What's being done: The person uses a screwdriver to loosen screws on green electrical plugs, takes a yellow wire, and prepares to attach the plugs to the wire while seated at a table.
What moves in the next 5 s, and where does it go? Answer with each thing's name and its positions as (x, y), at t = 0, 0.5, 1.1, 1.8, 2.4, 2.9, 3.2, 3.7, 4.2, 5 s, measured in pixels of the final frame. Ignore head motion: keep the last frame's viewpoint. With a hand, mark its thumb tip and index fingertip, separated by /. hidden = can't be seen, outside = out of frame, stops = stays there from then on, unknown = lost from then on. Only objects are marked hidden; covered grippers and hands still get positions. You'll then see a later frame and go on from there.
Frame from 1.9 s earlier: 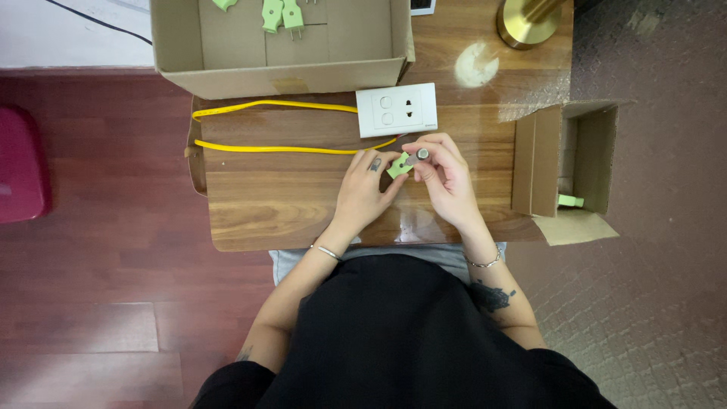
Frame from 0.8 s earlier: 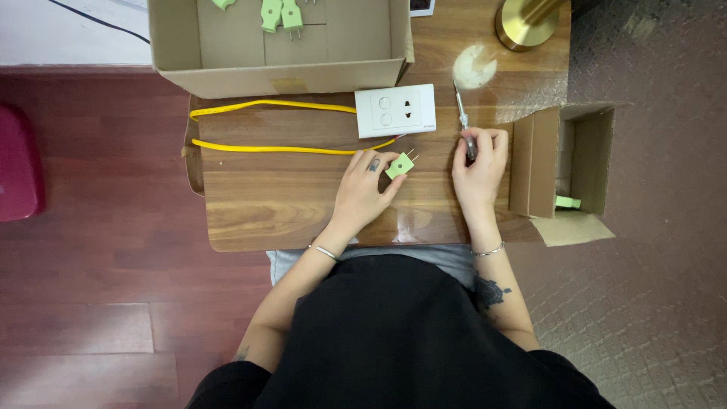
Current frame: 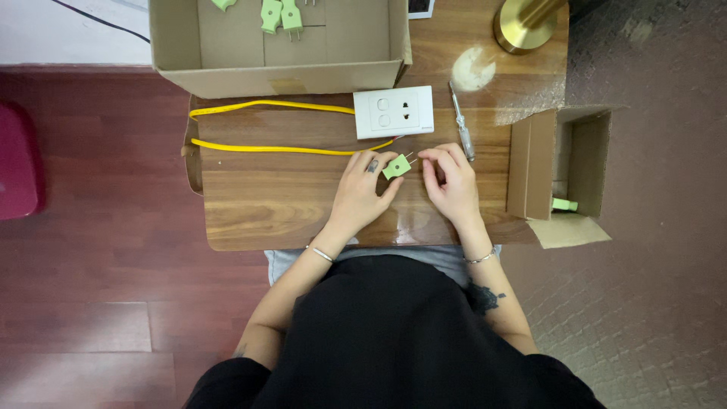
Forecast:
green plug base: (396, 168) (397, 169) (393, 181) stops
green plug cover: (396, 167) (397, 168) (394, 180) (392, 180) (392, 180) (403, 169) (407, 157) (404, 163) (403, 165) (411, 157)
metal plug prong: (409, 153) (410, 154) (411, 174) stops
metal plug prong: (413, 160) (413, 161) (410, 182) stops
left hand: (400, 180)/(396, 157) (399, 180)/(391, 163) (390, 194)/(390, 172) stops
right hand: (428, 161)/(421, 157) (428, 160)/(421, 156) (427, 160)/(422, 155) (398, 191)/(399, 171) (398, 193)/(398, 172) (404, 180)/(409, 159) (411, 166)/(414, 148) (414, 167)/(406, 157) (413, 167)/(404, 162) (417, 168)/(413, 162)

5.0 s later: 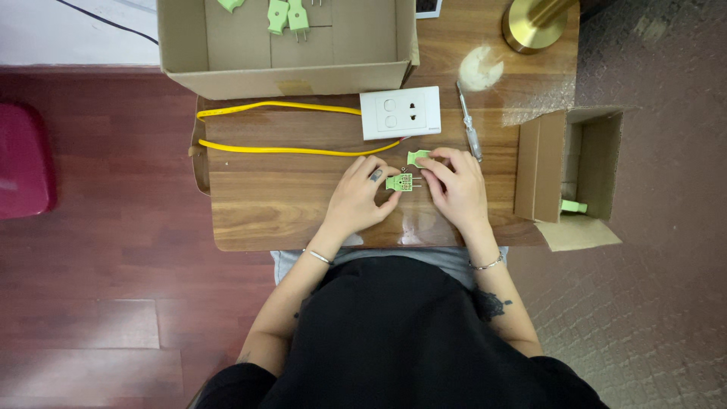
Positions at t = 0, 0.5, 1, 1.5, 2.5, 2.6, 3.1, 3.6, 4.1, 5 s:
left hand: (397, 194)/(397, 175) (398, 194)/(397, 175) (398, 194)/(397, 175) (398, 194)/(396, 175) (398, 194)/(397, 175) (398, 194)/(397, 175) (398, 195)/(396, 176) (397, 196)/(396, 177) (397, 195)/(399, 171) (378, 169)/(379, 164)
right hand: (424, 169)/(420, 163) (422, 175)/(422, 173) (417, 177)/(418, 177) (422, 174)/(425, 174) (416, 187)/(416, 183) (415, 187)/(416, 184) (422, 179)/(426, 179) (427, 178)/(424, 174) (409, 190)/(409, 174) (407, 191)/(409, 173)

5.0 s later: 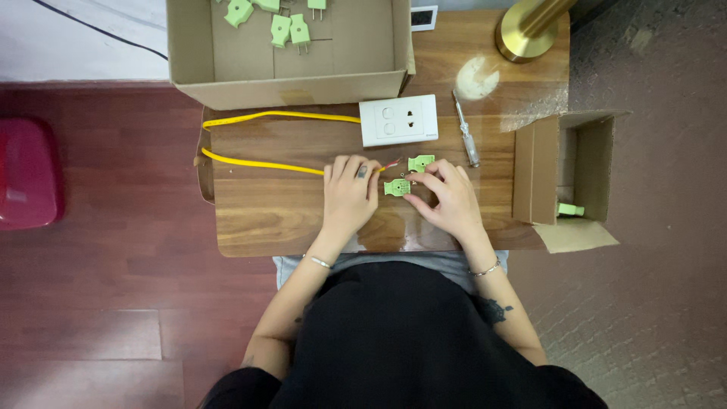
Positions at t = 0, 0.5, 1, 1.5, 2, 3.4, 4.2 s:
left hand: (378, 174)/(378, 170) (377, 193)/(380, 188) (382, 190)/(384, 185) stops
right hand: (407, 196)/(407, 177) (406, 194)/(408, 177) (407, 193)/(409, 177) (406, 193)/(408, 177) (411, 191)/(413, 178) (416, 187)/(412, 189) (423, 179)/(424, 176)

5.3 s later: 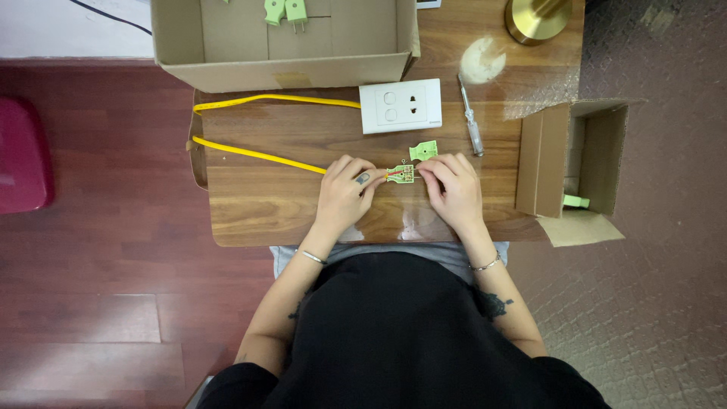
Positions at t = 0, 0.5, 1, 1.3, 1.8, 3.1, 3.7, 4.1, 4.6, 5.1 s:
green plug cover: (424, 150) (424, 150) (424, 150) (424, 150) (424, 150) (429, 153) (427, 154) (417, 162) (403, 175) (400, 174)
right hand: (422, 169)/(419, 169) (424, 170)/(419, 170) (412, 175)/(411, 171) (410, 174)/(412, 170) (410, 174)/(412, 168) (436, 158)/(434, 145) (426, 163)/(436, 144) (416, 172)/(422, 151) (417, 168)/(411, 164) (402, 184)/(405, 165)

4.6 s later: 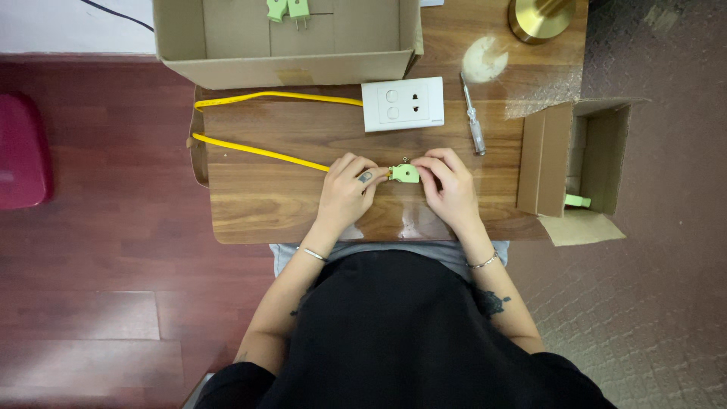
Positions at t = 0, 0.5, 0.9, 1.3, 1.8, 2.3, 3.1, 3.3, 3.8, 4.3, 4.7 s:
left hand: (386, 173)/(385, 173) (386, 173)/(385, 173) (385, 173)/(385, 173) (386, 173)/(386, 172) (400, 185)/(400, 172) (399, 179)/(402, 173) (398, 180)/(400, 180) (400, 181)/(401, 179) (389, 169)/(393, 169) (389, 164)/(390, 157) (391, 160)/(390, 158)
right hand: (419, 166)/(413, 162) (404, 182)/(407, 163) (404, 180)/(407, 163) (404, 180)/(407, 163) (406, 184)/(408, 174) (410, 178)/(411, 173) (407, 181)/(408, 164) stops

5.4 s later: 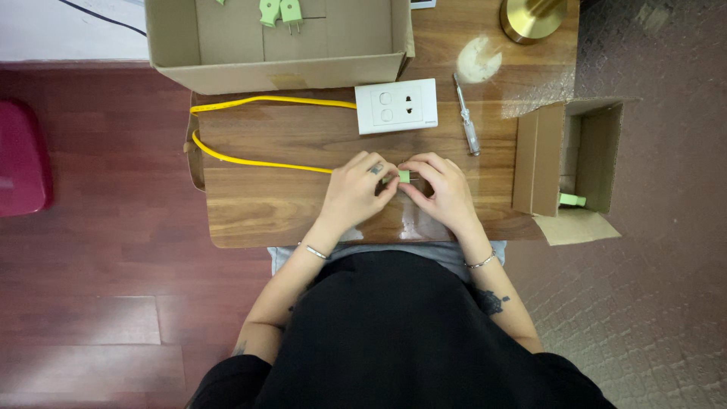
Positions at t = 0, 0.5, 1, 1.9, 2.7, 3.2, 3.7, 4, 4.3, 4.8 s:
green plug base: (400, 176) (399, 176) (399, 177) (396, 176) (396, 179) (402, 181) (386, 147) (386, 145) stops
green plug cover: (400, 176) (399, 176) (399, 177) (396, 176) (396, 179) (402, 179) (386, 146) (386, 144) stops
left hand: (394, 181)/(392, 175) (394, 183)/(393, 176) (391, 187)/(394, 177) (375, 174)/(375, 162) (391, 185)/(396, 181) (389, 184)/(395, 177) (381, 160)/(380, 147) (382, 156)/(381, 145) stops
right hand: (400, 184)/(400, 168) (401, 184)/(401, 168) (400, 184)/(400, 168) (399, 184)/(400, 168) (401, 189)/(401, 171) (404, 184)/(411, 168) (415, 165)/(409, 163) (406, 165)/(403, 165) (406, 163)/(406, 165) (419, 153)/(417, 155)

